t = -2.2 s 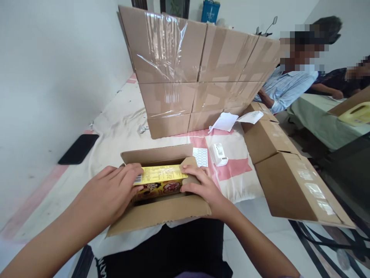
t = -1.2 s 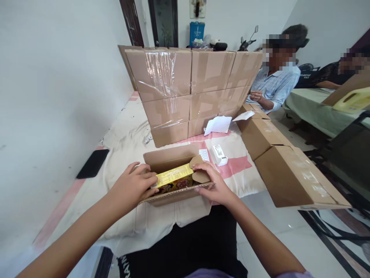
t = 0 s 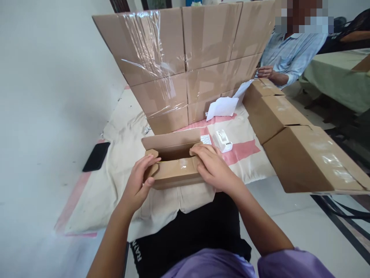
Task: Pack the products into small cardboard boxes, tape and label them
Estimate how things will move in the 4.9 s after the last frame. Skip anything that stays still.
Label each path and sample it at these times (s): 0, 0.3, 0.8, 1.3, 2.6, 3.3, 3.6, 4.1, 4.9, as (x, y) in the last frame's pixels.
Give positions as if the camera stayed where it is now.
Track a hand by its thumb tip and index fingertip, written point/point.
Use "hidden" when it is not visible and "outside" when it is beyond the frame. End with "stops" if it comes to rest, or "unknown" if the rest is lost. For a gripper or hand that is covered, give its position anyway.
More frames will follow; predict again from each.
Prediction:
small narrow cardboard box: (175, 164) (166, 166) (169, 165) (173, 163) stops
left hand: (152, 177)/(154, 157) (128, 171)/(138, 156) (146, 170)/(135, 152) (164, 177)/(165, 163) (171, 178)/(172, 161) stops
right hand: (198, 163)/(187, 153) (181, 172)/(177, 163) (192, 160)/(190, 140) (198, 156)/(194, 151) unknown

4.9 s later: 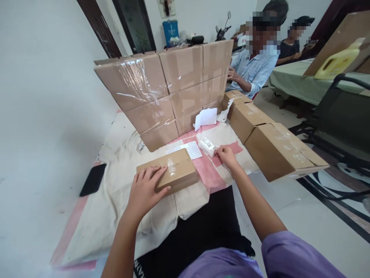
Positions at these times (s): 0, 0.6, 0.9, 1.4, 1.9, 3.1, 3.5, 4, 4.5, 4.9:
small narrow cardboard box: (168, 172) (167, 179) (160, 178) (168, 177) (170, 174) (165, 169) stops
white sticker sheet: (186, 150) (186, 150) (186, 150) (186, 150) (183, 148) (183, 128) (185, 137) (197, 141) (198, 142) (194, 140)
piece of clear tape: (215, 151) (193, 172) (175, 174) (172, 168) (171, 167) hidden hidden hidden hidden hidden
left hand: (167, 184)/(166, 168) (170, 178)/(167, 159) (170, 181)/(171, 184) (168, 169)/(167, 166) (162, 161)/(163, 148) (184, 164)/(182, 156) (193, 148)/(193, 145) (190, 150)/(191, 150) (191, 151)/(192, 153) (187, 147)/(188, 147)
right hand: (215, 149)/(222, 154) (197, 174)/(196, 176) (181, 172)/(178, 162) (176, 167)/(172, 154) (192, 155)/(192, 148) (197, 142)/(198, 144) (195, 145)/(194, 147) (194, 148)/(192, 153) (196, 142)/(193, 147) (192, 147)/(192, 151)

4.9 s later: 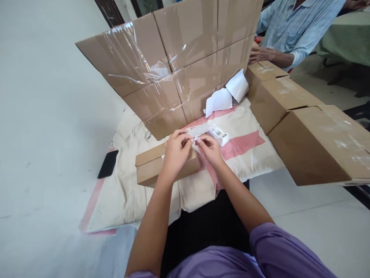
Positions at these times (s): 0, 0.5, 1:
small narrow cardboard box: (164, 164) (153, 164) (150, 166)
white sticker sheet: (200, 130) (197, 138) (197, 138)
small white sticker: (195, 140) (180, 162) (176, 164)
left hand: (191, 139)/(193, 138) (169, 143)/(172, 142) (168, 147)/(172, 146)
right hand: (198, 139)/(198, 143) (183, 162)/(182, 165) (177, 165)/(177, 148)

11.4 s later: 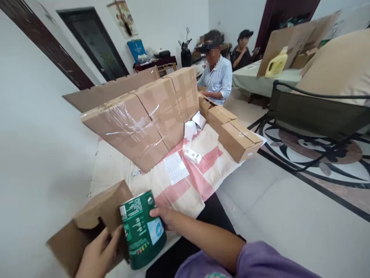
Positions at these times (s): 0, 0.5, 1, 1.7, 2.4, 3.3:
green tin can: (143, 229) (161, 167) (122, 224) (102, 229) (136, 207) (155, 214)
small wider cardboard box: hidden (150, 229) (151, 244) (134, 238) (149, 224) (156, 221)
right hand: (147, 224)/(135, 220) (175, 156)/(152, 153) (143, 232)/(134, 195) (137, 234)/(130, 234) (167, 228)/(177, 216) (169, 224)/(171, 212)

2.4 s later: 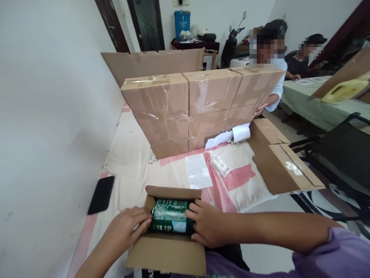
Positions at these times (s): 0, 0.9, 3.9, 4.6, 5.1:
green tin can: (172, 216) (181, 225) (169, 203) stops
small wider cardboard box: (171, 229) (176, 228) (185, 221) (196, 222) (168, 205)
left hand: (149, 218)/(151, 223) (158, 236)/(181, 210) unknown
right hand: (190, 242)/(200, 231) (199, 246)/(200, 228) (212, 217)/(205, 211) (218, 208)/(216, 197) (232, 166)/(228, 168)

